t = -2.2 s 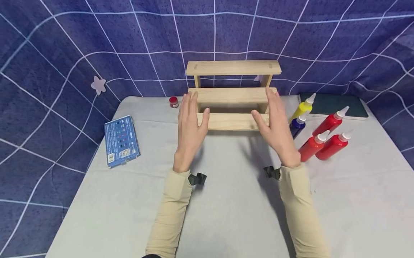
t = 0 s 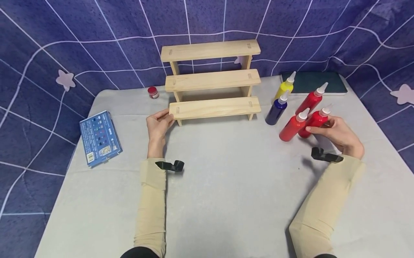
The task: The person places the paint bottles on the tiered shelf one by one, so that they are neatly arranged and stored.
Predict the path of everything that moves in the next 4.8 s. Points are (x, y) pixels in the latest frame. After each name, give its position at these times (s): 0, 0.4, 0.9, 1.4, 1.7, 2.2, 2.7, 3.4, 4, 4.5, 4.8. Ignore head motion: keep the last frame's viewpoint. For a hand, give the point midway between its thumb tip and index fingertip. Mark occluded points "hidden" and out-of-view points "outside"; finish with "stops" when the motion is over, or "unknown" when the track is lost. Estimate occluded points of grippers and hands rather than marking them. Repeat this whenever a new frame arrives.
red paint bottle: (314, 123) (323, 115) (340, 100) (329, 87) (294, 89) (262, 86) (247, 65) (242, 63) stops
right hand: (304, 123) (312, 116) (329, 99) (318, 85) (283, 88) (252, 84) (238, 63) (234, 63) (241, 56) (266, 58) (292, 70)

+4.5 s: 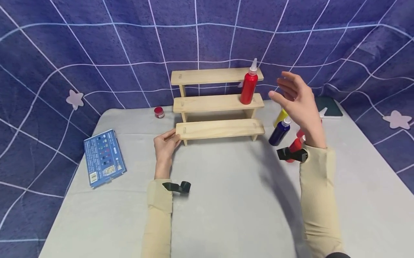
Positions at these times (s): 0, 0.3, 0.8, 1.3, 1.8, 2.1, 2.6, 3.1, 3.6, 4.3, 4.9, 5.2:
orange-red paint bottle: (295, 148) (295, 148) (295, 148) (300, 147) (298, 146) (298, 146) (278, 138) (259, 121) (237, 97) (224, 90) stops
right hand: (272, 83) (296, 94) (306, 121) (295, 143) (289, 148) (289, 146) (270, 137) (251, 119) (229, 95) (215, 88) (216, 86) (224, 83)

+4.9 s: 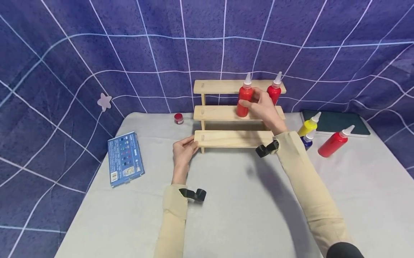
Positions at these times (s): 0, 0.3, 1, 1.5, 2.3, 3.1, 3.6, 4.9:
red paint bottle: (333, 143) (333, 143) (333, 143) (333, 143) (333, 143) (341, 141) (349, 133) (303, 132)
right hand: (238, 96) (246, 93) (274, 100) (313, 100) (351, 118) (329, 137) (336, 128) (290, 130)

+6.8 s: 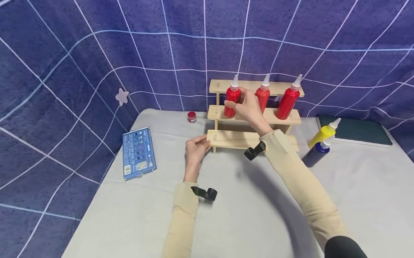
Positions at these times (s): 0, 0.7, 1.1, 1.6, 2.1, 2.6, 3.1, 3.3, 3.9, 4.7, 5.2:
yellow paint bottle: (323, 135) (323, 135) (323, 135) (323, 135) (323, 135) (323, 135) (323, 135) (323, 135) (326, 133) (344, 122) (337, 113)
right hand: (223, 98) (221, 97) (227, 91) (247, 93) (292, 99) (334, 98) (344, 110) (332, 117) (317, 133) (333, 119) (325, 111)

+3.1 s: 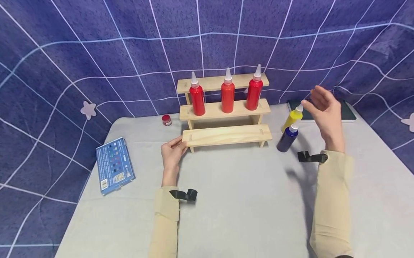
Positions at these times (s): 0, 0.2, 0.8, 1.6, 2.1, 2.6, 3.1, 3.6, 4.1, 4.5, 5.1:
yellow paint bottle: (292, 119) (292, 119) (292, 119) (304, 107) (293, 100) (264, 111) (253, 119) stops
right hand: (304, 95) (296, 103) (286, 120) (295, 105) (284, 98) (256, 110) (246, 118) (246, 119) (251, 113) (276, 102) (287, 118)

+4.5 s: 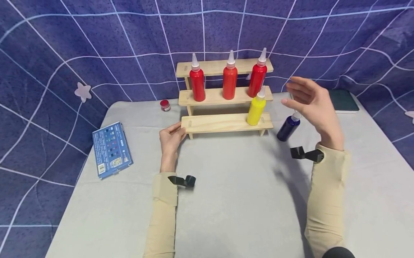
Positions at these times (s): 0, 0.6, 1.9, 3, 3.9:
dark blue paint bottle: (289, 127) (289, 127) (281, 122) (226, 114) (215, 113)
right hand: (281, 91) (291, 108) (274, 123) (223, 114) (212, 112)

